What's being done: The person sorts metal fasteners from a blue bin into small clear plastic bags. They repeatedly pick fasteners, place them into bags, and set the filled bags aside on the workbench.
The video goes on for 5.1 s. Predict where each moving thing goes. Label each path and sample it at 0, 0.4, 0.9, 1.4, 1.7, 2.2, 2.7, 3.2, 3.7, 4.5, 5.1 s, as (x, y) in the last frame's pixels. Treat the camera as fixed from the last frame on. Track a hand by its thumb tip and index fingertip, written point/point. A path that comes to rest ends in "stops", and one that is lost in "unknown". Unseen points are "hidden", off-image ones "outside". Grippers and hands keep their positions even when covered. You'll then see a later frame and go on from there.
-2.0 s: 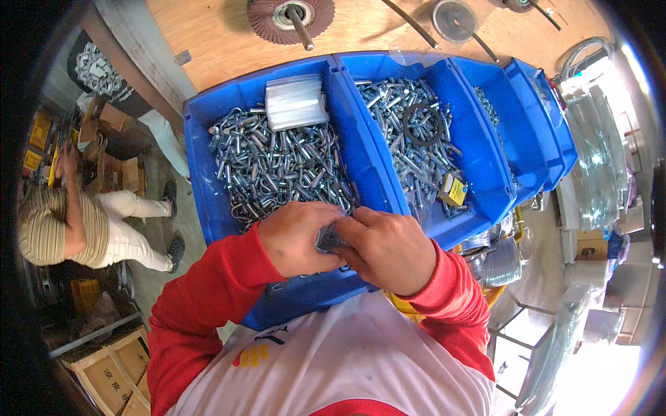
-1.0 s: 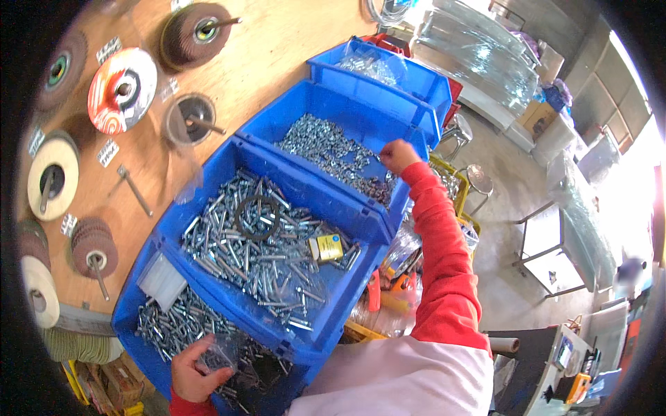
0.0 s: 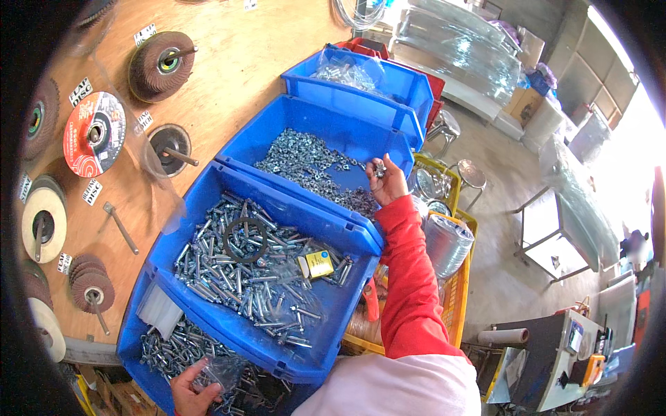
small clear zip bag: (223, 373) (221, 375) (230, 378) (235, 377) (236, 375) (231, 372) (235, 370) (228, 379) (219, 391) (211, 409) (215, 412)
handful of small steel nuts: (379, 170) (379, 181) (306, 276) (220, 377) (211, 377) (203, 384) hidden hidden hidden hidden hidden
left hand: (215, 386)/(206, 364) (213, 385)/(205, 365) (231, 386)/(223, 365) (237, 387)/(226, 359) (239, 386)/(225, 358) (238, 385)/(228, 364) (240, 381)/(227, 361) (236, 399)/(223, 395) (206, 401)/(199, 401) (205, 410)/(203, 409) (211, 413)/(206, 414)
right hand: (388, 151)/(370, 157) (406, 163)/(373, 156) (304, 269)/(289, 261) (219, 381)/(202, 372) (215, 379)/(197, 368) (205, 385)/(186, 370) (200, 389)/(188, 368) (243, 368)/(237, 364) (234, 371)/(220, 358) (219, 395)/(212, 390) (221, 395)/(217, 394)

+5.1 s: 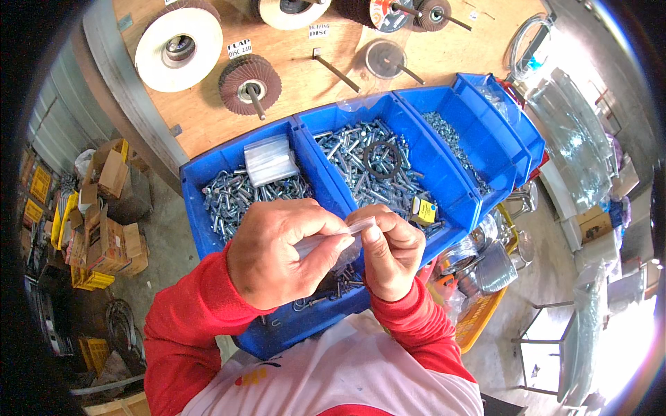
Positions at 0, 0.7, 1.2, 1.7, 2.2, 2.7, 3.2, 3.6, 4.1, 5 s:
small clear zip bag: (338, 244) (336, 246) (345, 250) (336, 256) (345, 252) (334, 257) (406, 257) (509, 81) hidden hidden
small clear zip bag: hidden hidden hidden hidden hidden hidden hidden hidden (277, 160) (308, 254)
left hand: (344, 238)/(338, 237) (337, 238)/(333, 236) (333, 244)/(328, 246) (320, 251)/(319, 252) (312, 241)/(312, 242) (297, 238)/(296, 241) (350, 260)/(350, 231) (283, 183)/(278, 177) (269, 164)/(268, 164) (275, 257)/(282, 252)
right hand: (361, 231)/(353, 229) (351, 232)/(355, 232) (356, 236)/(361, 235) (356, 241)/(364, 240) (372, 241)/(379, 243) (371, 249)/(368, 250) (432, 244)/(427, 236) (523, 71)/(533, 71) (395, 221)/(393, 219) (349, 242)/(347, 240)

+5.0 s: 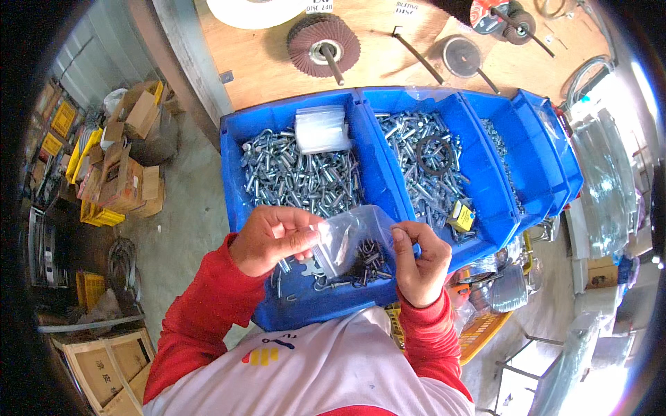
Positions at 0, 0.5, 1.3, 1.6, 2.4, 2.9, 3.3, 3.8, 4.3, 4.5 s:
small clear zip bag: (352, 238) (320, 259) (321, 280) (310, 290) (350, 245) (333, 210) (323, 176) (321, 173) (314, 177) (322, 195)
black round disc: (351, 270) (351, 270) (351, 270) (351, 270) (351, 270) (351, 270) (345, 272) (330, 262) hidden hidden
bunch of metal hook bolts: hidden hidden hidden hidden hidden hidden hidden hidden (324, 253) (367, 253)
left hand: (318, 235)/(324, 230) (329, 248)/(314, 262) (339, 257)/(316, 262) (342, 260)/(315, 269) (326, 245)/(345, 229) (303, 222)/(322, 205) (301, 194)/(324, 168) (304, 191)/(323, 167) (316, 193)/(317, 169) (321, 216)/(324, 184)
right hand: (396, 234)/(394, 232) (322, 289)/(339, 278) (328, 275)/(331, 275) (330, 279)/(329, 281) (348, 249)/(354, 256) (356, 226)/(363, 231) (355, 278)/(356, 254) (341, 276)/(330, 261) (321, 261)/(330, 256) (359, 256)/(367, 246)

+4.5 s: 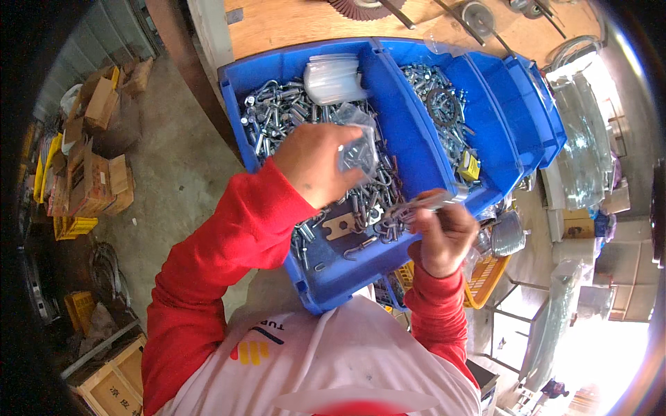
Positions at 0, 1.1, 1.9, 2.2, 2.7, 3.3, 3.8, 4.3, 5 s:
small clear zip bag: (357, 148) (402, 209) (386, 207) (390, 206) (403, 207) (394, 210) (380, 208) (357, 190) (363, 194)
bunch of steel bolts: hidden hidden (442, 186) (436, 174) (475, 182) (397, 206) hidden hidden hidden
handful of small steel nuts: hidden hidden hidden hidden hidden hidden hidden (483, 105) (502, 144)
left hand: (358, 172)/(357, 136) (379, 225)/(409, 194) (365, 220)/(388, 191) (370, 222)/(393, 190) (392, 223)/(407, 187) (392, 219)/(406, 182) (366, 226)/(376, 190) (350, 202)/(352, 168) (346, 206)/(358, 174)
right hand: (412, 211)/(417, 199) (419, 243)/(419, 228) (448, 184)/(448, 184) (433, 177)/(438, 176) (463, 191)/(465, 196) (408, 214)/(407, 202) (528, 155)/(523, 155) (481, 116)/(481, 103) (510, 138)/(500, 134)

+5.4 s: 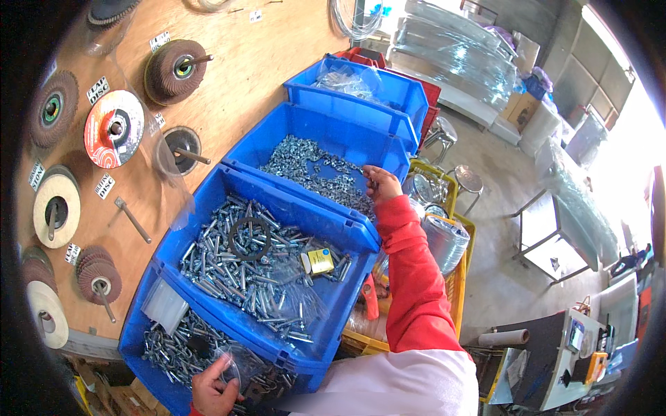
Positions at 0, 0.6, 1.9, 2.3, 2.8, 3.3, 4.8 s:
small clear zip bag: (241, 367) (239, 365) (258, 362) (259, 361) (256, 359) (233, 370) (215, 412)
handful of small steel nuts: (370, 179) (340, 183) (242, 348) (237, 360) hidden hidden hidden
left hand: (232, 385)/(224, 356) (233, 384)/(225, 356) (260, 374)/(255, 353) (259, 376)/(255, 350) (253, 376)/(255, 349) (230, 392)/(225, 386) (205, 409)/(199, 409)
right hand: (371, 169)/(362, 169) (335, 181)/(342, 178) (242, 355)/(230, 350) (244, 364)/(224, 361) (265, 342)/(243, 333) (246, 348)/(246, 342) (211, 395)/(212, 392)

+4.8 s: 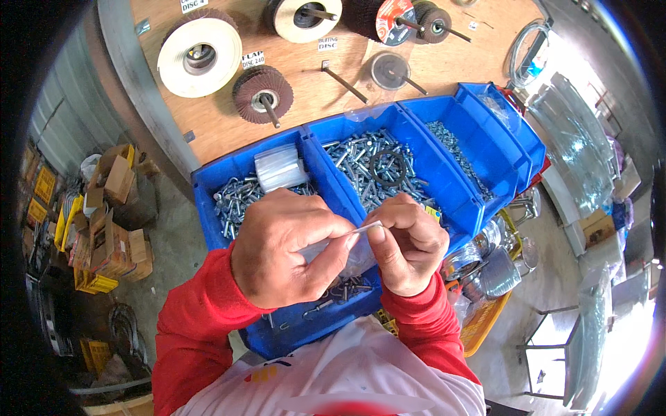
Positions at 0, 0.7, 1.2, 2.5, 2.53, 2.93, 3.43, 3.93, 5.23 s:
small clear zip bag: (352, 250) (342, 256) (354, 246) (345, 251) (343, 249) (341, 233) (351, 233) (353, 265) (430, 268)
left hand: (344, 241)/(343, 237) (334, 244)/(334, 244) (334, 238)/(330, 235) (329, 236)/(319, 237) (328, 235)/(316, 237) (313, 215)/(308, 221) (329, 210)/(322, 216) (347, 247)/(340, 249) (366, 244)/(352, 219)
right hand: (364, 230)/(370, 228) (359, 239)/(365, 238) (371, 234)/(375, 236) (364, 239)/(369, 238) (366, 238)/(371, 237) (382, 226)/(381, 227) (380, 228)/(385, 228) (359, 254)/(361, 252) (454, 258)/(450, 257)

